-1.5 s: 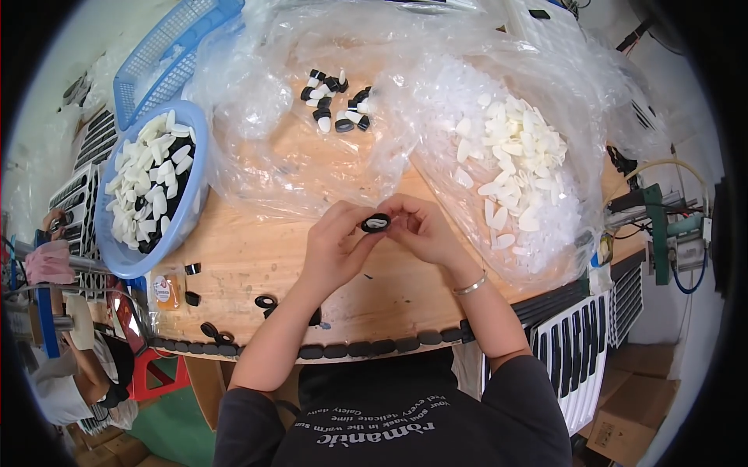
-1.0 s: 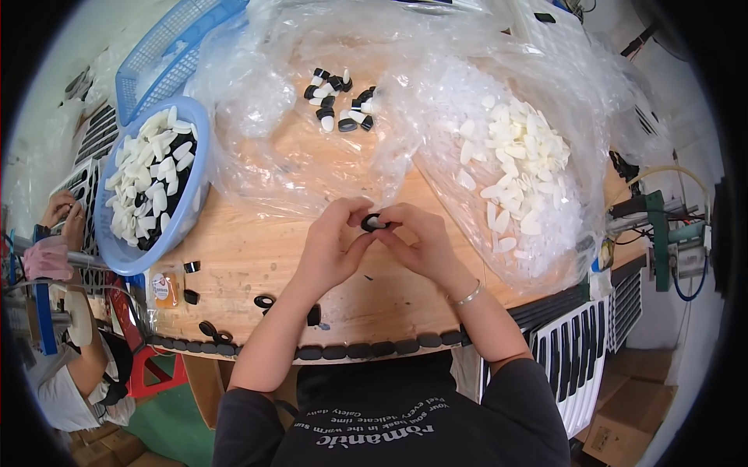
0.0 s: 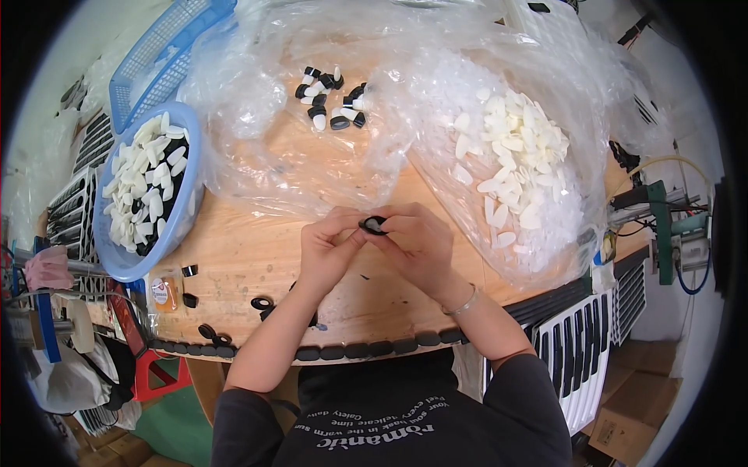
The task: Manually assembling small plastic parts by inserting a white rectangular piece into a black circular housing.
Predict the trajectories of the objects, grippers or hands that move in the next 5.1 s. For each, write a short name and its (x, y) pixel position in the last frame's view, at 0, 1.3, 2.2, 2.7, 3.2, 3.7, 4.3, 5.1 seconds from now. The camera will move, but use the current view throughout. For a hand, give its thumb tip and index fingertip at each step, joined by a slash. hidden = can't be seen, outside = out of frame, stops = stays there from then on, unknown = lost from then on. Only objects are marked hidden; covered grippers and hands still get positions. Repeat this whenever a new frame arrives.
black oval ring housing: (373, 225) (373, 227) (372, 219) (374, 228) (375, 230) (375, 223) (375, 224) (392, 216)
white tapered plastic insert: (372, 224) hidden hidden hidden hidden hidden (378, 225) (349, 210)
left hand: (366, 238)/(369, 222) (361, 233)/(373, 214) (363, 239)/(376, 220) (362, 242)/(369, 228) (363, 243)/(371, 231) (368, 238)/(377, 224) (362, 229)/(366, 216) (345, 213)/(345, 207)
right hand: (372, 233)/(385, 222) (383, 227)/(379, 207) (384, 227)/(377, 213) (384, 227)/(376, 213) (383, 232)/(379, 222) (386, 225)/(387, 216) (385, 227)/(387, 222) (404, 211)/(409, 205)

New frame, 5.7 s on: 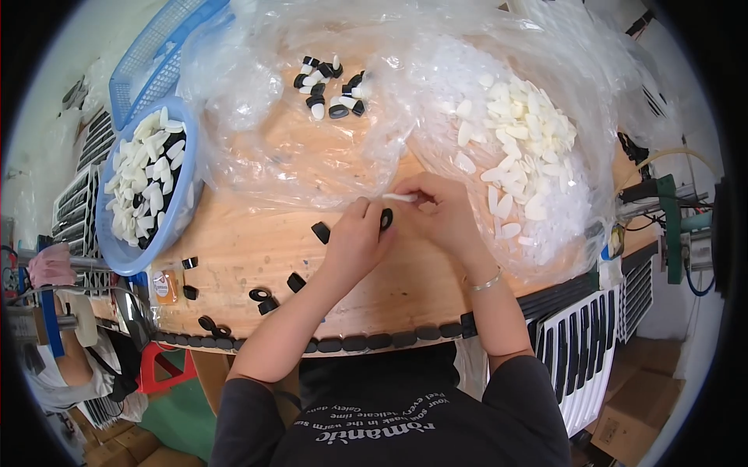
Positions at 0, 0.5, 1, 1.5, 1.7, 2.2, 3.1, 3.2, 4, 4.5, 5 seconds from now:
black oval ring housing: (386, 218) (374, 211) (392, 187) (390, 188) (385, 190) (390, 194) (386, 204) (388, 204) (385, 207) (384, 198) (394, 202)
white tapered plastic insert: (400, 197) (385, 218) (411, 192) (409, 198) (401, 198) (405, 203) (403, 206) (406, 206) (405, 214) (402, 202) (412, 205)
left hand: (388, 228)/(385, 208) (375, 223)/(375, 204) (378, 201)/(380, 197) (378, 203)/(378, 193) (377, 201)/(372, 191) (375, 206)/(380, 197) (383, 218)/(381, 197) (384, 219)/(381, 196) (370, 213)/(369, 213) (373, 208)/(374, 203) (381, 214)/(381, 215)
right hand: (404, 196)/(403, 185) (390, 221)/(378, 212) (398, 196)/(390, 186) (396, 201)/(392, 192) (394, 200)/(389, 192) (390, 206)/(384, 194) (397, 208)/(393, 203) (397, 210)/(392, 203) (387, 216)/(381, 207) (385, 210)/(384, 198) (399, 211)/(405, 181)

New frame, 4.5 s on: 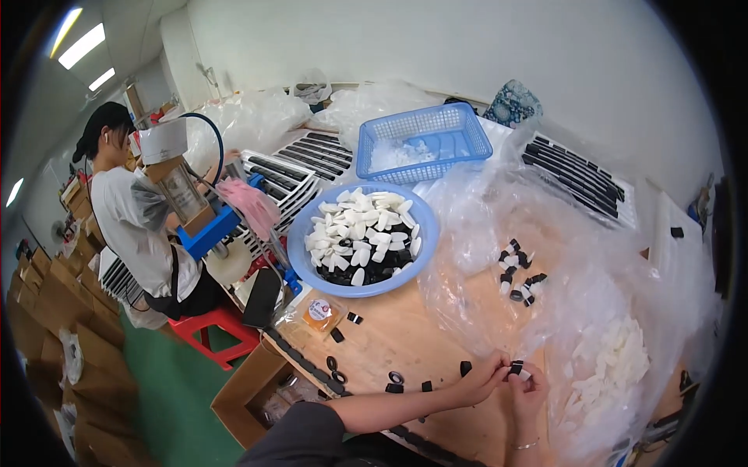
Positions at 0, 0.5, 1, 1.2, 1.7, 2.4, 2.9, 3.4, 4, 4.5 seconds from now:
black oval ring housing: (515, 367) (519, 372) (510, 366) (514, 368) (507, 374) (509, 372) (507, 371) (508, 377) stops
white tapered plastic insert: (524, 375) (527, 379) (516, 368) (503, 369) (506, 373) (510, 371) (508, 370) (508, 376) stops
right hand: (511, 374)/(516, 366) (516, 380)/(532, 363) (509, 373)/(528, 353) (508, 378)/(530, 361) (504, 382)/(517, 374) (505, 383)/(515, 375) (504, 383)/(513, 376) stops

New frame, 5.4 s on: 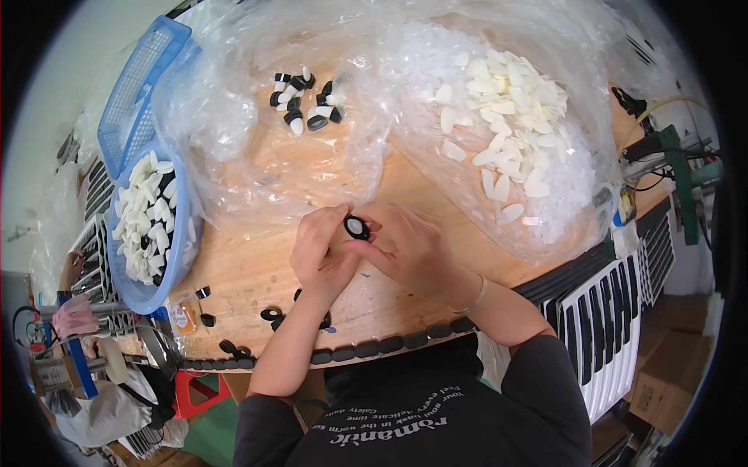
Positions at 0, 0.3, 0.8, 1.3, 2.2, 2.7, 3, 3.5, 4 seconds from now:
black oval ring housing: (356, 228) (328, 222) (351, 227) (358, 231) (368, 236) (347, 227) (341, 227) (341, 229) (338, 234)
white tapered plastic insert: (355, 226) (328, 222) (351, 227) (358, 231) (368, 236) (344, 227) (339, 227) stops
small translucent plastic strip: hidden hidden hidden hidden hidden (358, 221) (341, 225) (340, 228) hidden
left hand: (359, 235)/(343, 208) (343, 235)/(322, 208) (357, 242)/(344, 214) (364, 247)/(355, 217) (372, 252)/(365, 223) (354, 234)/(332, 215) (349, 232)/(324, 217) (348, 234)/(326, 218) (343, 241)/(323, 223)
right hand: (354, 241)/(358, 213) (448, 144)/(454, 134) (418, 109)/(415, 107) (420, 118)/(419, 112) (500, 221)/(494, 210) (380, 226)/(372, 213) (357, 230)/(350, 220) (354, 236)/(349, 225) (348, 245)/(342, 236)

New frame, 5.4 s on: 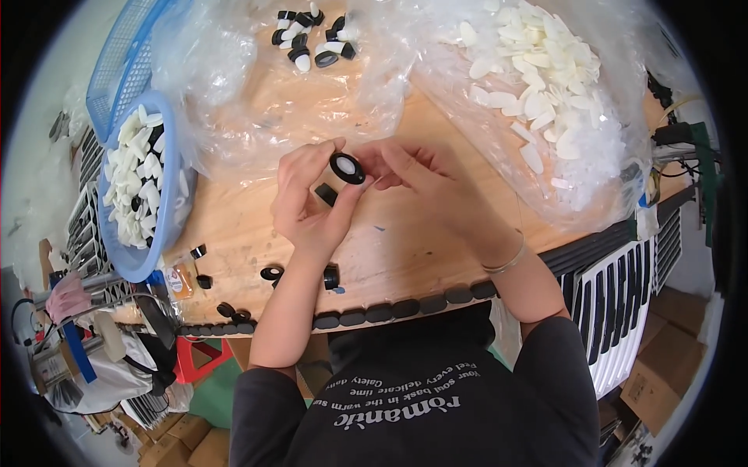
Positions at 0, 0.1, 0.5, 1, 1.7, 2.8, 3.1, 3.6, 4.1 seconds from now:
black oval ring housing: (347, 168) (344, 166) (318, 168) (318, 154) (347, 166) (376, 183) (399, 191) (400, 142) (398, 142)
white tapered plastic insert: (346, 166) (344, 164) (320, 166) (334, 175) (346, 166) (353, 195) (367, 176) (386, 150) hidden
left hand: (362, 177)/(333, 148) (364, 177)/(332, 146) (337, 180)/(307, 146) (294, 169)/(327, 138) (357, 177)/(334, 151) (385, 201)/(370, 163) (401, 216)/(398, 173) (377, 159)/(374, 144) (375, 153)/(374, 150)
right hand: (380, 149)/(353, 157) (383, 148)/(353, 158) (413, 139)/(405, 131) (458, 23)/(452, 13) (423, 82)/(424, 84) (382, 187)/(374, 165) (397, 193)/(387, 161) (411, 150)/(404, 125) (407, 150)/(407, 132)

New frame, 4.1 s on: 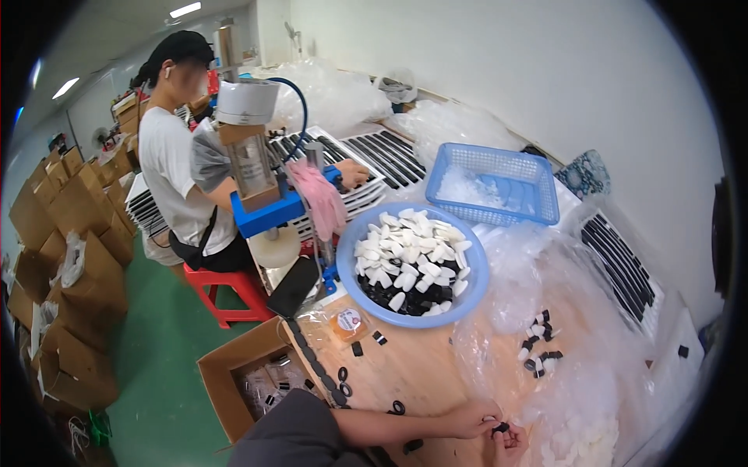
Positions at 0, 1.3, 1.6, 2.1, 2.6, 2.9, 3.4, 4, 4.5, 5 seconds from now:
black oval ring housing: (501, 428) (483, 438) (494, 426) (491, 426) (484, 428) (489, 428) (478, 424) (480, 424) (550, 345) (550, 345)
white tapered plastic insert: hidden hidden (485, 419) (482, 418) (487, 420) (489, 428) (489, 418) (490, 422) (544, 352) (544, 352)
black oval ring housing: (475, 420) (475, 420) (475, 420) (475, 420) (475, 420) (475, 420) (475, 420) (475, 420) (461, 415) (470, 436)
white tapered plastic insert: hidden hidden hidden (564, 436) (564, 436) (564, 436) (564, 436) (564, 436) (564, 436) (547, 435)
left hand: (495, 424)/(495, 422) (485, 431)/(485, 430) (485, 418)/(492, 410) (486, 415)/(483, 418) (486, 415)/(487, 416) (483, 418)/(490, 412) (482, 424)/(490, 419) (483, 421)/(491, 416) (451, 423)/(465, 405) (453, 440)/(480, 432)
right hand: (495, 433)/(505, 427) (485, 442)/(496, 432) (496, 430)/(502, 421) (498, 433)/(506, 422) (493, 437)/(509, 427) (496, 437)/(512, 431) (488, 437)/(501, 431) (492, 438)/(498, 432) (475, 452)/(483, 432) (560, 434)/(568, 436)

